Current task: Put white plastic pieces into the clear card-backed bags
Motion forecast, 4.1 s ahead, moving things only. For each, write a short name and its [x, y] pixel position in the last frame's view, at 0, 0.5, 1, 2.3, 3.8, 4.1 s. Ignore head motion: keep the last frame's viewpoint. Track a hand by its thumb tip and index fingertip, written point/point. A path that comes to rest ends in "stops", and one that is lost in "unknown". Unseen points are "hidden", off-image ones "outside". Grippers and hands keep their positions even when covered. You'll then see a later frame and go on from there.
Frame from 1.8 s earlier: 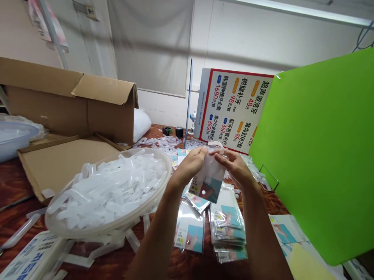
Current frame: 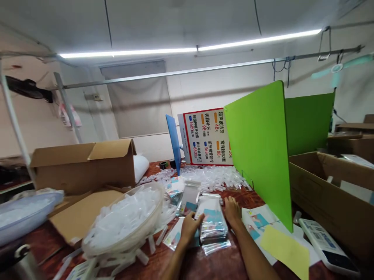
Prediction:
clear card-backed bag: [210, 212] [208, 212] [201, 212] [202, 217] hidden [199, 226]
white plastic piece: hidden hidden hidden hidden [228, 201] [225, 193]
left hand: [206, 213]/[200, 219] [201, 208]/[198, 208] [195, 208]/[194, 205] [199, 214]/[199, 208] unknown
right hand: [228, 203]/[226, 201] [233, 204]/[230, 202] [233, 203]/[229, 200] [217, 196]/[219, 195] [231, 205]/[229, 204] [223, 197]/[225, 194]

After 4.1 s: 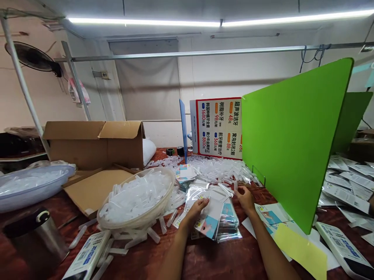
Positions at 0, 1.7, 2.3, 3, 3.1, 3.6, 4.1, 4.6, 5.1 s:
clear card-backed bag: [210, 215] [203, 209] [212, 220] [212, 220] [211, 220] [210, 219] [210, 219] stops
left hand: [210, 199]/[214, 203] [206, 204]/[209, 197] [214, 212]/[218, 208] [211, 201]/[215, 203] [210, 200]/[214, 203] [210, 200]/[214, 204] [211, 201]/[214, 204] [211, 201]/[214, 206] [212, 203]/[213, 211]
right hand: [234, 191]/[235, 188] [205, 179]/[206, 175] [224, 193]/[224, 197] [227, 191]/[216, 201] [227, 191]/[217, 201] [218, 213]/[220, 209] [217, 210]/[219, 208] [220, 215]/[219, 211] [225, 201]/[220, 217]

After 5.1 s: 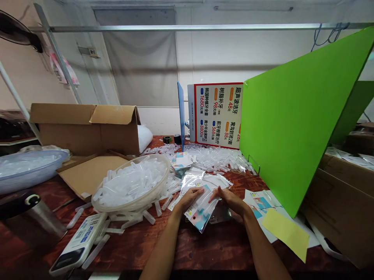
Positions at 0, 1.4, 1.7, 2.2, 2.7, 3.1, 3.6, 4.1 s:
clear card-backed bag: [202, 207] [198, 216] [197, 215] [197, 212] [198, 212] [202, 204] [224, 194] outside
left hand: [205, 190]/[207, 197] [206, 200]/[198, 205] [205, 199]/[198, 204] [206, 194]/[200, 201] [207, 194]/[202, 202] [204, 186]/[204, 193] [198, 180]/[206, 186] [201, 184]/[203, 189]
right hand: [218, 188]/[213, 203] [215, 218]/[212, 213] [212, 218]/[209, 213] [210, 203]/[212, 205] [211, 209]/[210, 206] [217, 185]/[209, 187] [239, 187]/[237, 187] outside

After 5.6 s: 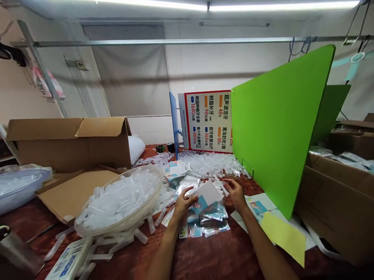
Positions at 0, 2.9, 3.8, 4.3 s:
clear card-backed bag: [205, 198] [180, 202] [196, 214] [371, 149]
left hand: [198, 195]/[193, 187] [186, 196]/[191, 188] [194, 199]/[201, 207] [187, 188]/[191, 191]
right hand: [224, 182]/[223, 180] [153, 173]/[152, 173] [209, 189]/[204, 202] [369, 170]/outside

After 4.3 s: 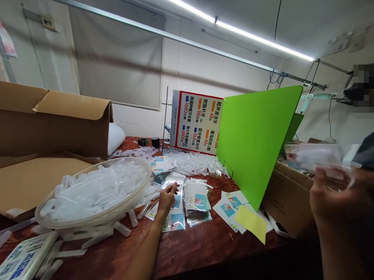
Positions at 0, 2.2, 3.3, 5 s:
left hand: [177, 182]/[179, 185] [179, 182]/[175, 181] [178, 181]/[175, 177] unknown
right hand: [311, 169]/[329, 163] [194, 163]/[192, 164] [195, 160]/[194, 165] [121, 192]/[114, 195]

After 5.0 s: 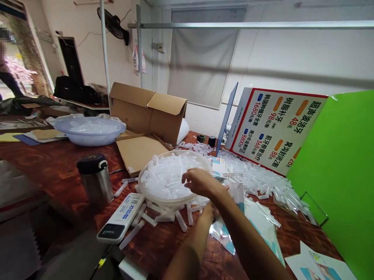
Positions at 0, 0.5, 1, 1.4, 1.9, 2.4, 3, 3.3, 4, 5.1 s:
clear card-backed bag: hidden hidden hidden [239, 216] [237, 210] [239, 217] [262, 232] hidden hidden hidden
clear card-backed bag: hidden hidden hidden hidden hidden hidden hidden hidden [242, 198] [244, 208]
white plastic piece: hidden hidden [214, 159] [253, 193] hidden hidden hidden hidden hidden hidden
right hand: [189, 186]/[183, 185] [185, 192]/[180, 189] [219, 168]/[214, 165] [253, 188]/[251, 191] [255, 198]/[245, 194] [254, 218]/[240, 202] [280, 234]/[275, 234] unknown

